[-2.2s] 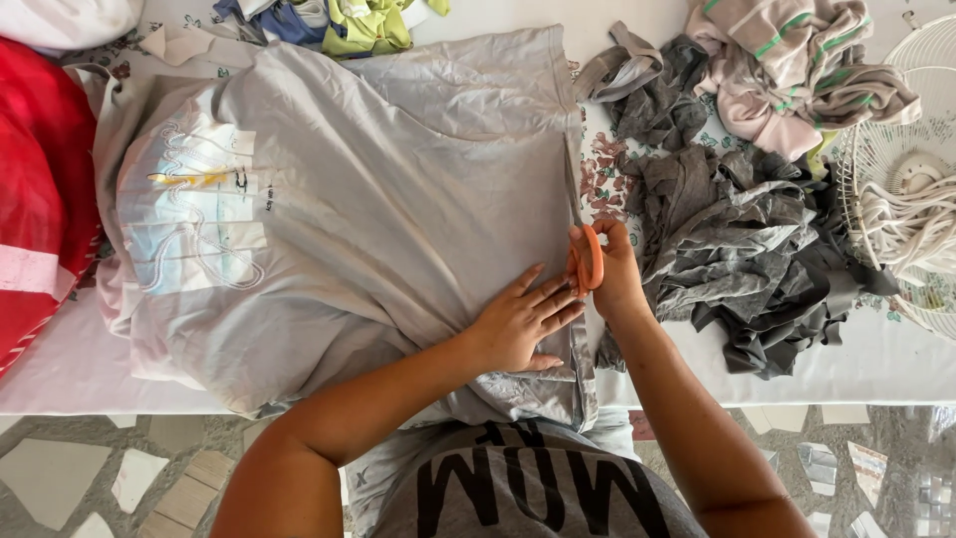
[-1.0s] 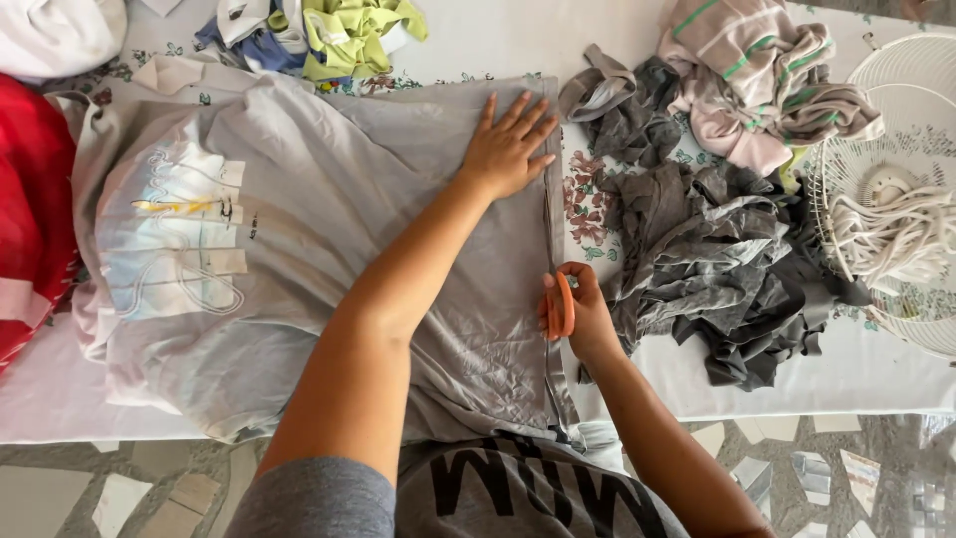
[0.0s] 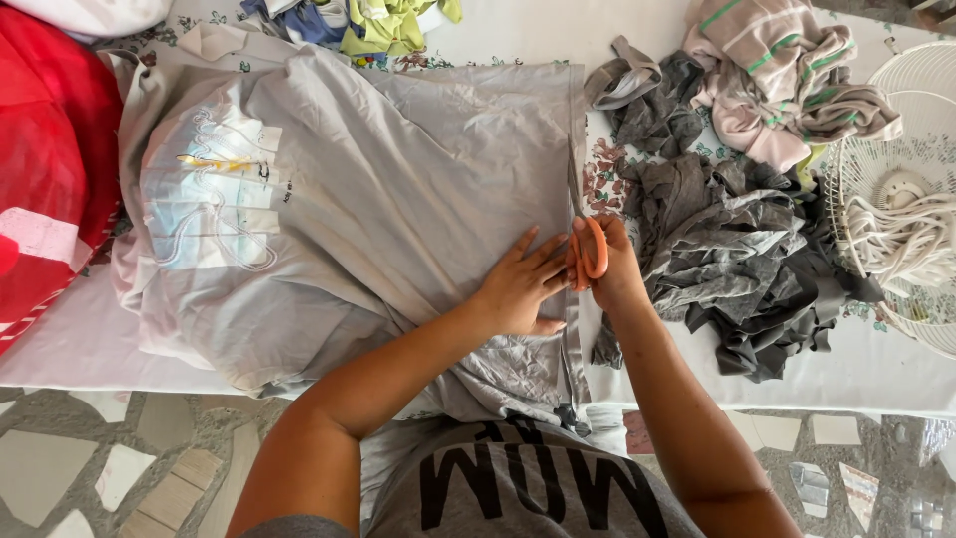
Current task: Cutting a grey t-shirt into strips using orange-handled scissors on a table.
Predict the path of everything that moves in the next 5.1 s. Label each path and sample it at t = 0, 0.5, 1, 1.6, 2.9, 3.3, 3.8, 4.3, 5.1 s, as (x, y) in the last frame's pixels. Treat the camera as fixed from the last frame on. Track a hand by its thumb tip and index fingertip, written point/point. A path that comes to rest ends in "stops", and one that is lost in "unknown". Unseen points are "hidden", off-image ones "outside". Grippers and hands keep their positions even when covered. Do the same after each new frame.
orange-handled scissors: (586, 230) (579, 217) (578, 211) (577, 186) (577, 130) (579, 119) (616, 137) (667, 277) (677, 135)
grey fabric strip: hidden hidden hidden hidden (569, 253) (569, 253) (580, 254) (645, 236) (660, 194)
left hand: (560, 329)/(572, 272) (556, 337)/(576, 273) (554, 351)/(577, 287) (554, 358)/(578, 294) (555, 358)/(577, 296) (555, 358)/(576, 296) (575, 318)/(586, 292) (642, 239)/(652, 219) (549, 225)/(540, 167)
right hand: (581, 215)/(586, 223) (577, 204)/(586, 214) (571, 200)/(584, 209) (571, 179)/(578, 190) (574, 119)/(577, 135) (576, 108)/(577, 126) (613, 140)/(616, 131) (618, 283)/(669, 259) (663, 173)/(704, 129)

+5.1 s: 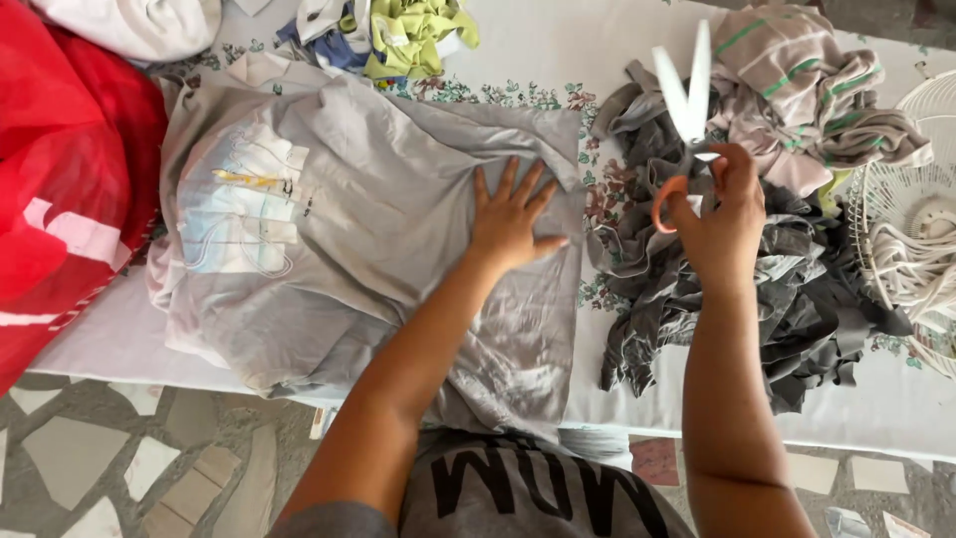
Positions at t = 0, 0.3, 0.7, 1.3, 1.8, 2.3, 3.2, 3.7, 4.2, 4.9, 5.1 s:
orange-handled scissors: (687, 157) (645, 240) (549, 202) (526, 146) (601, 226) (587, 266) (617, 417) (594, 384) (588, 382) (590, 376) (590, 371)
grey t-shirt with unicorn print: (373, 247) (390, 228) (386, 212) (368, 203) (378, 207) (382, 208) (409, 210) (408, 204) (411, 207) (405, 204) (399, 203)
left hand: (561, 241)/(554, 185) (564, 152)/(547, 105) (506, 237)/(486, 189) (457, 175)/(439, 138) (461, 278)/(443, 221) (547, 329)/(552, 271) (563, 309)/(565, 303) (570, 302)/(569, 302) (574, 300)/(573, 301) (562, 288)/(586, 293) (561, 289)/(585, 291)
right hand: (673, 193)/(714, 151) (632, 238)/(656, 203) (548, 239)/(565, 199) (528, 189)/(544, 145) (582, 238)/(589, 221) (579, 274)/(590, 250) (625, 429)/(595, 419) (595, 396)/(580, 382) (589, 390)/(577, 377) (584, 383)/(579, 373) (585, 380)/(583, 371)

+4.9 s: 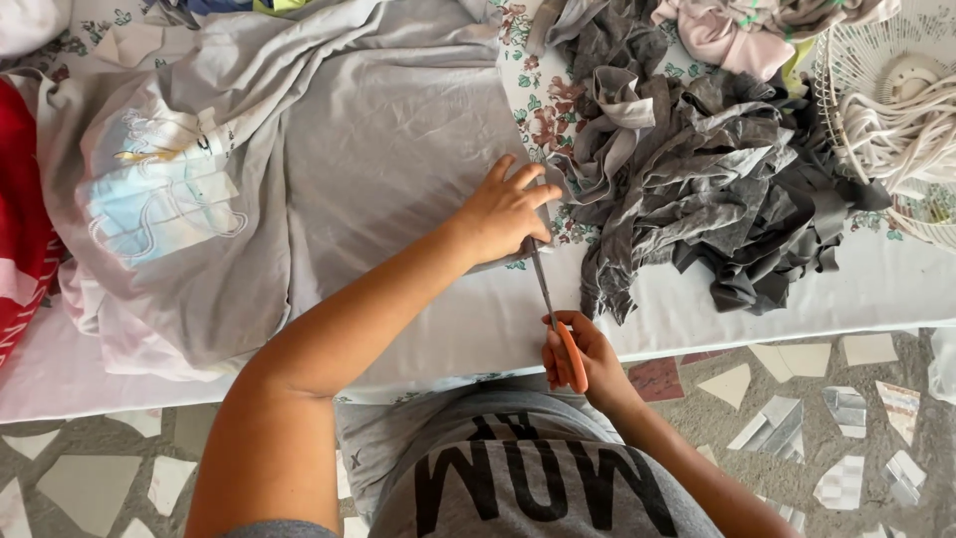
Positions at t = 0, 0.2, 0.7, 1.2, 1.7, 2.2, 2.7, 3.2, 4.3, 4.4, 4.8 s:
orange-handled scissors: (557, 324) (557, 319) (554, 307) (556, 305) (563, 291) (556, 292) (554, 290) (551, 285) (540, 262) (539, 260) (537, 251)
grey t-shirt with unicorn print: (302, 182) (295, 183) (295, 184) (297, 180) (293, 183) (289, 188) (292, 190) (290, 196) stops
left hand: (517, 236)/(542, 237) (515, 238)/(540, 235) (523, 238)/(543, 237) (520, 284)/(530, 255) (532, 324)/(541, 269) (536, 338)/(549, 283) (548, 356)/(551, 296) (547, 369)/(547, 301) (546, 379)/(545, 311) (546, 382)/(543, 313) (545, 387)/(546, 314)
right hand: (551, 334)/(547, 323) (553, 330)/(550, 320) (545, 314)/(547, 306) (556, 316)/(556, 299) (563, 298)/(566, 293) (557, 305)/(560, 298) (552, 301)/(562, 290) (545, 296)/(560, 287) (537, 264)/(551, 261) (535, 263)/(548, 259) (531, 254)/(546, 249)

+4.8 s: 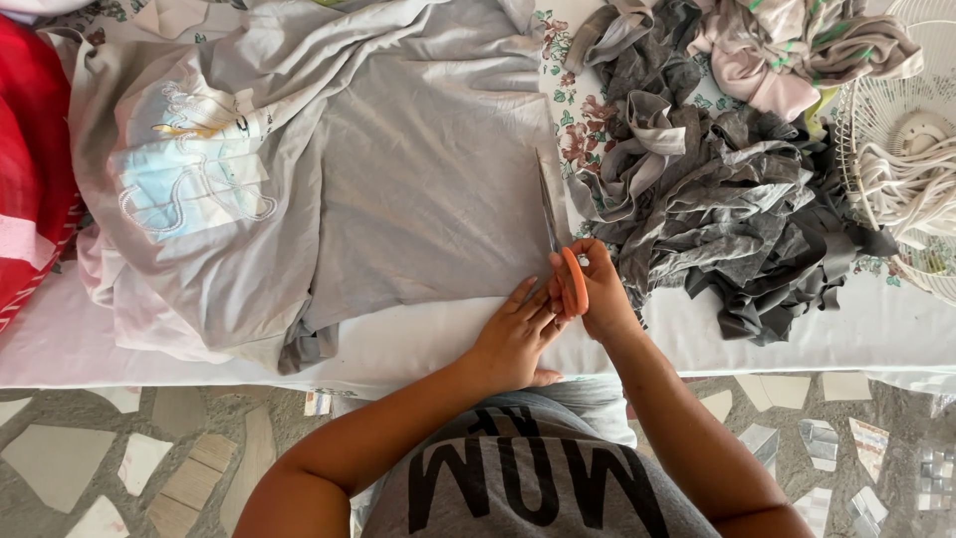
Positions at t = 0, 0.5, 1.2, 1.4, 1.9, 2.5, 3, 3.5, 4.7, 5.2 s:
orange-handled scissors: (563, 251) (567, 239) (568, 235) (566, 233) (567, 253) (564, 243) (571, 238) (572, 230) (568, 214) (563, 212)
left hand: (558, 385)/(566, 313) (562, 404)/(579, 330) (542, 315)/(555, 277) (540, 303)/(556, 253) (543, 336)/(551, 287) (540, 344)/(557, 291) (541, 361)/(567, 305) (541, 366)/(574, 312) (537, 339)/(559, 275) (538, 359)/(568, 292)
right hand: (558, 253)/(571, 250) (560, 241)/(571, 241) (567, 236)/(573, 236) (568, 236)/(572, 238) (567, 258)/(577, 256) (561, 241)/(569, 236) (566, 237)/(567, 236) (562, 230)/(563, 233) (556, 210)/(557, 219) (554, 209)/(556, 217)

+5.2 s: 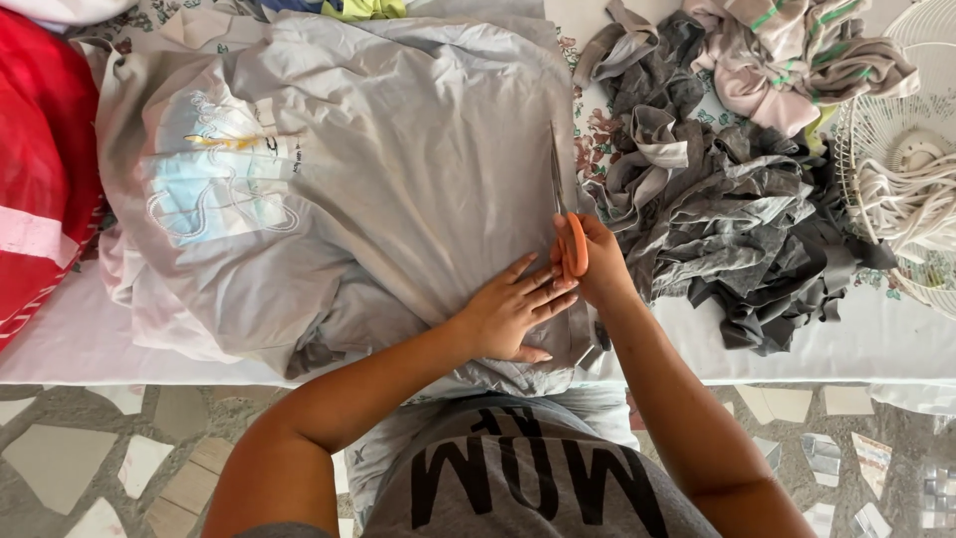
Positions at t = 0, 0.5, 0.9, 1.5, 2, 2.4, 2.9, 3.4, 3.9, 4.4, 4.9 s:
orange-handled scissors: (568, 218) (570, 212) (571, 207) (560, 236) (562, 236) (562, 226) (579, 206) (573, 208) (568, 195) (568, 181) (566, 169)
left hand: (542, 363)/(573, 297) (543, 383)/(577, 317) (547, 342)/(571, 289) (531, 161)/(540, 148) (530, 18)/outside (539, 76)/(538, 63) (550, 289)/(566, 229) (554, 299)/(568, 242) (554, 302)/(562, 249) (552, 309)/(570, 248) (545, 316)/(574, 254)
right hand: (559, 216)/(561, 224) (559, 207)/(561, 217) (559, 206)/(562, 215) (554, 239)/(554, 237) (553, 241)/(552, 241) (553, 226)/(553, 225) (575, 198)/(581, 203) (558, 200)/(572, 209) (557, 191)/(573, 199) (556, 174)/(571, 186) (555, 164)/(562, 176)

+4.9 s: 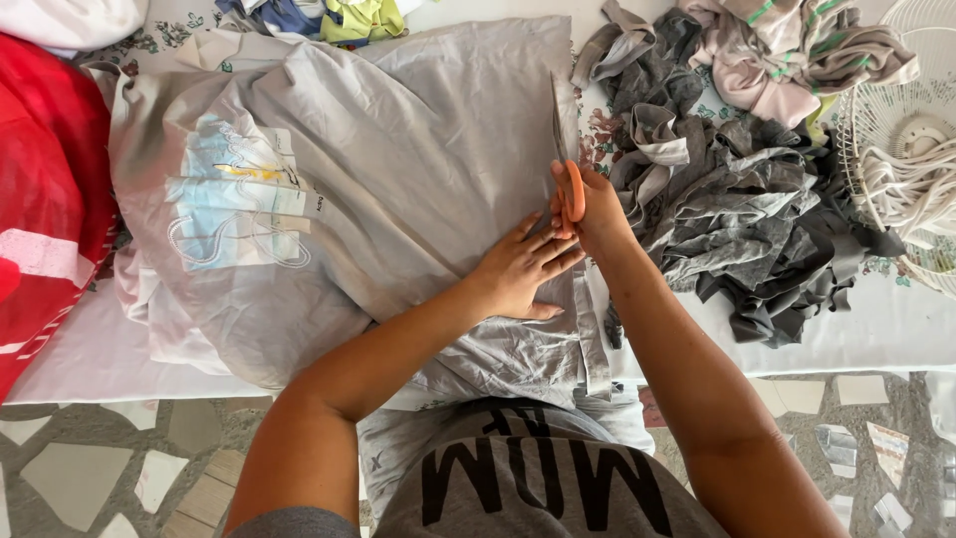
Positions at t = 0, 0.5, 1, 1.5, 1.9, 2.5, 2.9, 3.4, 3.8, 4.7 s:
orange-handled scissors: (569, 167) (566, 156) (566, 142) (564, 136) (566, 123) (565, 107) (562, 89) (557, 66) (551, 61) (644, 217)
grey fabric strip: hidden hidden hidden hidden hidden hidden (574, 224) (574, 224) (574, 224) (613, 223)
left hand: (553, 314)/(580, 252) (553, 321)/(580, 258) (552, 324)/(580, 261) (550, 325)/(579, 262) (550, 326)/(579, 262) (550, 327)/(579, 264) (550, 328)/(578, 265) (556, 326)/(580, 260) (558, 326)/(579, 259) (619, 228)/(625, 210)
right hand: (558, 163)/(565, 175) (557, 151)/(559, 171) (555, 137)/(557, 157) (555, 128)/(556, 149) (554, 119)/(558, 141) (554, 99)/(556, 123) (552, 79)/(556, 104) (546, 56)/(543, 88) (538, 54)/(538, 80) (605, 255)/(644, 202)

